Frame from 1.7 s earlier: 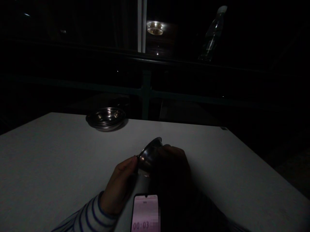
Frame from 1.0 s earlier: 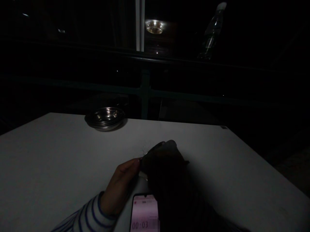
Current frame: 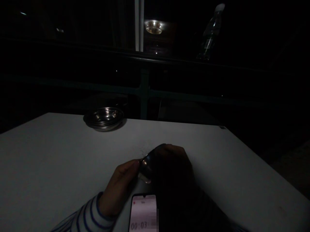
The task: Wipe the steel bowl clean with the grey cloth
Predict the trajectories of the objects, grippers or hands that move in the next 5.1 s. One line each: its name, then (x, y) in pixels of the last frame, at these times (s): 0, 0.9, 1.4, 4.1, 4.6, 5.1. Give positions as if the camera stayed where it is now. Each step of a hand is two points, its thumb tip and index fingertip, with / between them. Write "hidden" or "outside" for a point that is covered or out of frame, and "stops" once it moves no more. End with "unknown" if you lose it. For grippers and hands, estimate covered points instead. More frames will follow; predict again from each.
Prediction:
small steel bowl: (152, 161) (153, 162) (152, 160) (143, 150) (147, 151) (151, 158)
left hand: (143, 162)/(152, 170) (144, 163)/(153, 170) (143, 163)/(152, 170) (136, 155)/(145, 151) (139, 158)/(148, 158) (142, 160)/(150, 164)
right hand: (153, 164)/(155, 160) (154, 165)/(155, 162) (157, 164)/(155, 159) (147, 166)/(141, 157) unknown

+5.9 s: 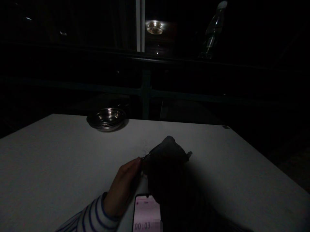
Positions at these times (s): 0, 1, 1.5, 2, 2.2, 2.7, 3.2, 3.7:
left hand: (143, 160)/(152, 163) (145, 160)/(153, 163) (145, 159)/(154, 157) (147, 161)/(157, 162) (147, 162)/(157, 163) (144, 159)/(151, 162) (143, 158)/(145, 166) (144, 158)/(146, 165)
right hand: (153, 174)/(147, 163) (153, 167)/(152, 159) (156, 166)/(153, 154) (154, 167)/(154, 155) (156, 166)/(157, 152) (148, 175)/(147, 162) (151, 172)/(146, 161) (153, 169)/(150, 159)

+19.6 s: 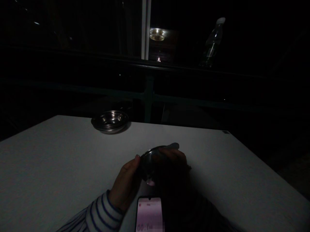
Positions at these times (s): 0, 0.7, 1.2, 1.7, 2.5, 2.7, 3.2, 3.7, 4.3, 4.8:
small steel bowl: (152, 162) (153, 137) (151, 138) (150, 138) (151, 140) (151, 139) (151, 139) (151, 136) (153, 136) (154, 138)
grey cloth: (170, 149) (163, 129) (161, 130) (163, 136) (162, 138) (161, 137) (162, 137) (164, 133) (165, 136) (167, 137)
left hand: (141, 155)/(152, 161) (153, 120)/(157, 129) (149, 121)/(153, 131) (148, 121)/(151, 125) (149, 122)/(152, 126) (148, 122)/(150, 125) (148, 122)/(152, 124) (144, 122)/(148, 123) (145, 122)/(150, 123) (145, 121)/(151, 125)
right hand: (155, 172)/(153, 158) (160, 135)/(155, 126) (160, 137)/(155, 128) (166, 133)/(161, 124) (162, 137)/(157, 125) (163, 135)/(159, 122) (166, 134)/(160, 123) (167, 132)/(164, 119) (171, 133)/(164, 118) (172, 131)/(163, 121)

